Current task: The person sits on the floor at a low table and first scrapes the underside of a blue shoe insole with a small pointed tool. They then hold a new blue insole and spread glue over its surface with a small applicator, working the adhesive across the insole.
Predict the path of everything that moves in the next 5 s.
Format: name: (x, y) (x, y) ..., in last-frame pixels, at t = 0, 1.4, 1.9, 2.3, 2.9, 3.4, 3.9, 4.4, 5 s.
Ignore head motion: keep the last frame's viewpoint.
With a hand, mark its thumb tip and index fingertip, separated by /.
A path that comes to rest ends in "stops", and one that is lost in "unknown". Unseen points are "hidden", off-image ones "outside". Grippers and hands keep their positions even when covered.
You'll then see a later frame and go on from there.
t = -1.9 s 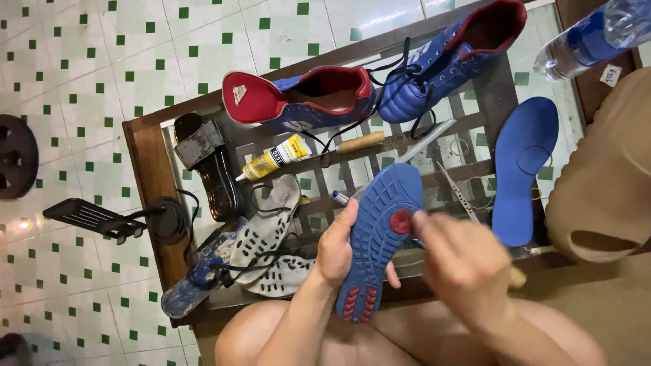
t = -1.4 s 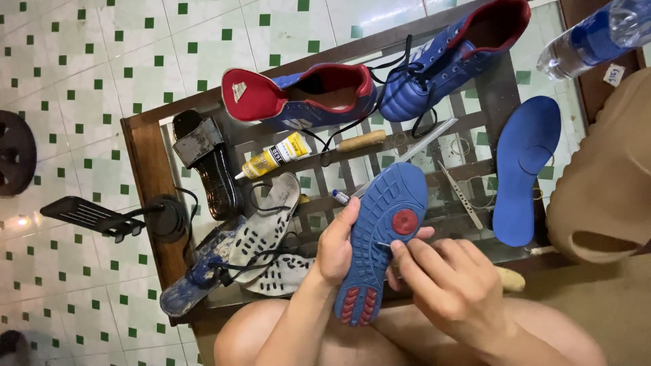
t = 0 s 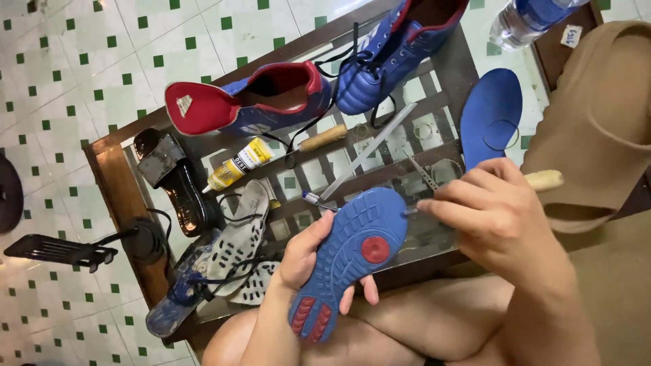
blue insole with red pads underneath: (349, 259) (372, 242) (383, 216) stops
thin metal tool with wooden handle: (483, 195) (439, 210) (417, 231) (409, 247) (406, 247) (404, 249) (410, 241) (404, 261) (405, 260)
left hand: (325, 214)/(376, 228) (367, 255)/(375, 233) (370, 253)/(368, 211) (365, 249)/(360, 205) (364, 250)/(357, 207) (363, 251)/(360, 207) (362, 251)/(359, 207) (362, 251)/(352, 198) (362, 246)/(356, 200)
right hand: (453, 216)/(424, 204) (434, 251)/(420, 254) (389, 231)/(378, 214) (386, 249)/(364, 231) (381, 247)/(362, 233) (378, 253)/(359, 238) (383, 244)/(366, 227) (382, 268)/(360, 248) (387, 272)/(358, 252)

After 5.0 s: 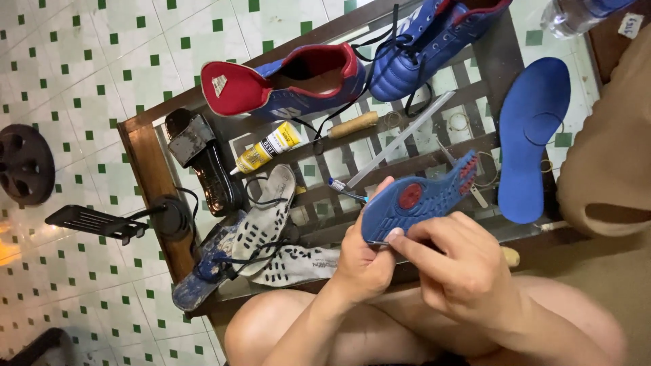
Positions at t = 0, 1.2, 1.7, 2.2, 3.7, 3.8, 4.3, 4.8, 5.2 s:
blue insole with red pads underneath: (417, 202) (412, 210) (413, 208) (412, 203) (411, 200) (404, 208) (408, 199) (424, 203) (408, 202)
thin metal tool with wooden handle: (444, 251) (482, 217) (485, 218) (476, 234) (459, 229) (463, 219) (455, 225) (443, 234) (454, 220)
right hand: (422, 263)/(393, 240) (446, 221)/(428, 192) (451, 211)/(434, 186) (435, 217)/(431, 192) (414, 216)/(410, 198) (429, 213)/(419, 185) (420, 217)/(416, 193) (406, 226)/(399, 210) (423, 213)/(419, 190)

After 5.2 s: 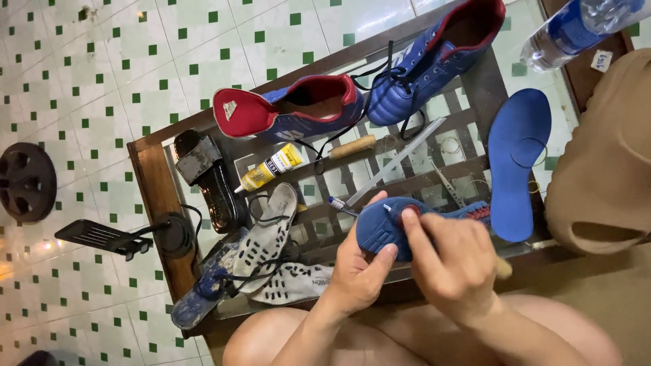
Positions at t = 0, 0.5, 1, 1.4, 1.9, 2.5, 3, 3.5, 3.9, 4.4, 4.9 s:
blue insole with red pads underneath: (403, 222) (405, 217) (416, 221) (401, 225) (411, 220) (405, 221) (415, 220) (415, 219) (416, 221) (419, 222) (404, 221)
thin metal tool with wooden handle: (446, 239) (442, 241) (434, 256) (449, 237) (440, 247) (443, 243) (433, 255) (431, 255) (425, 260) (429, 259) (441, 243)
right hand: (417, 232)/(412, 210) (413, 235)/(406, 215) (396, 259)/(393, 234) (418, 234)/(411, 208) (406, 235)/(399, 222) (415, 242)/(405, 216) (402, 248)/(394, 228) (402, 247)/(394, 229) (396, 264)/(389, 238) (399, 252)/(391, 234) (416, 239)/(408, 215)

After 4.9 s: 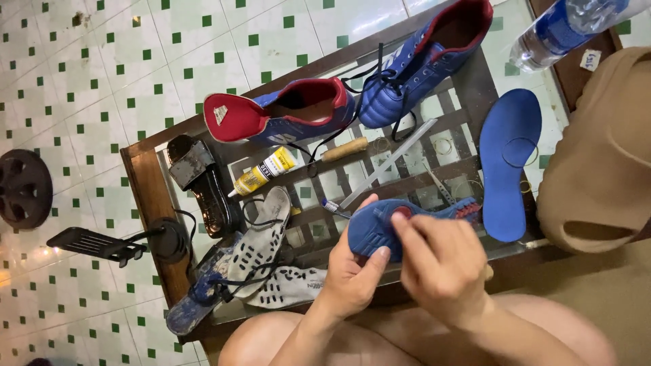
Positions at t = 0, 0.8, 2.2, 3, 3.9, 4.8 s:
thin metal tool with wooden handle: (432, 242) (426, 244) (425, 248) (417, 258) (422, 251) (429, 241)
right hand: (408, 239)/(400, 215) (405, 241)/(394, 217) (400, 241)/(393, 220) (390, 254)/(385, 235) (403, 247)/(392, 225) (411, 237)/(401, 216)

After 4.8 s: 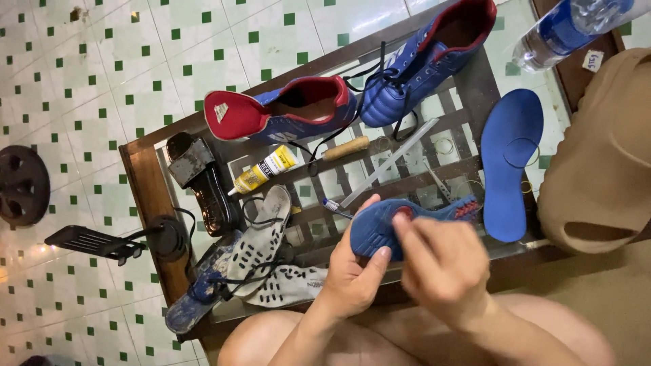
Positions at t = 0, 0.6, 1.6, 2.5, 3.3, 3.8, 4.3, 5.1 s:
blue insole with red pads underneath: (397, 221) (399, 218) (410, 222) (406, 225) (374, 233) (344, 234) (325, 250) (350, 269)
thin metal tool with wooden handle: (431, 242) (429, 244) (420, 261) (448, 252) (466, 334) (431, 355) (419, 256) (401, 237)
left hand: (387, 253)/(378, 203) (384, 251)/(374, 201) (387, 253)/(379, 200) (389, 256)/(390, 209) (347, 235)/(342, 209) (319, 200)/(325, 200) (284, 200)/(324, 188) (311, 231)/(350, 233)
right hand: (413, 237)/(403, 217) (409, 242)/(398, 217) (397, 261)/(384, 239) (429, 243)/(417, 226) (467, 311)/(461, 302) outside/(426, 349) (423, 283)/(411, 257) (373, 250)/(377, 246)

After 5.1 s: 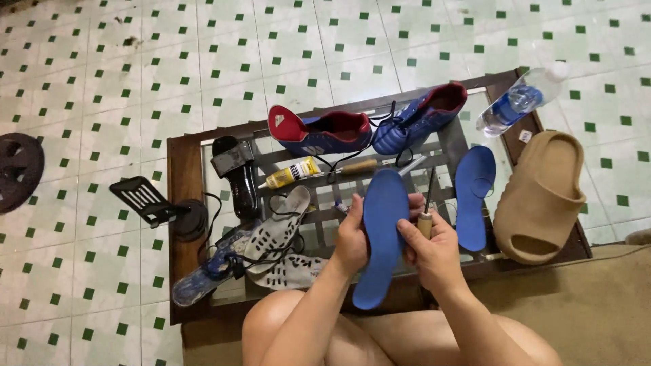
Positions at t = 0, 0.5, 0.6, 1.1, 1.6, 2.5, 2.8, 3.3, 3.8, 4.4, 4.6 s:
blue insole with red pads underneath: (382, 234) (376, 255) (377, 258) (378, 262) (383, 265) (385, 261) (384, 261) (406, 260) (413, 268) stops
thin metal tool with wooden handle: (426, 211) (446, 222) (451, 219) (440, 254) (459, 243) (440, 262) (442, 265) (488, 235) (474, 241) (468, 243) (465, 248)
left hand: (354, 196)/(389, 199) (355, 190)/(419, 210) (361, 193)/(427, 211) (364, 198)/(422, 198) (369, 204)/(427, 199) (374, 205)/(421, 194) (379, 210)/(423, 198) (397, 262)/(433, 202) (405, 268)/(439, 215) stops
right hand: (402, 222)/(404, 220) (451, 232)/(449, 214) (456, 233)/(455, 211) (453, 257)/(452, 242) (463, 254)/(465, 238) (448, 262)/(449, 250) (448, 265)/(451, 252) (493, 252)/(488, 221) (484, 255)/(470, 232) (472, 256)/(464, 233) (449, 264)/(460, 235)

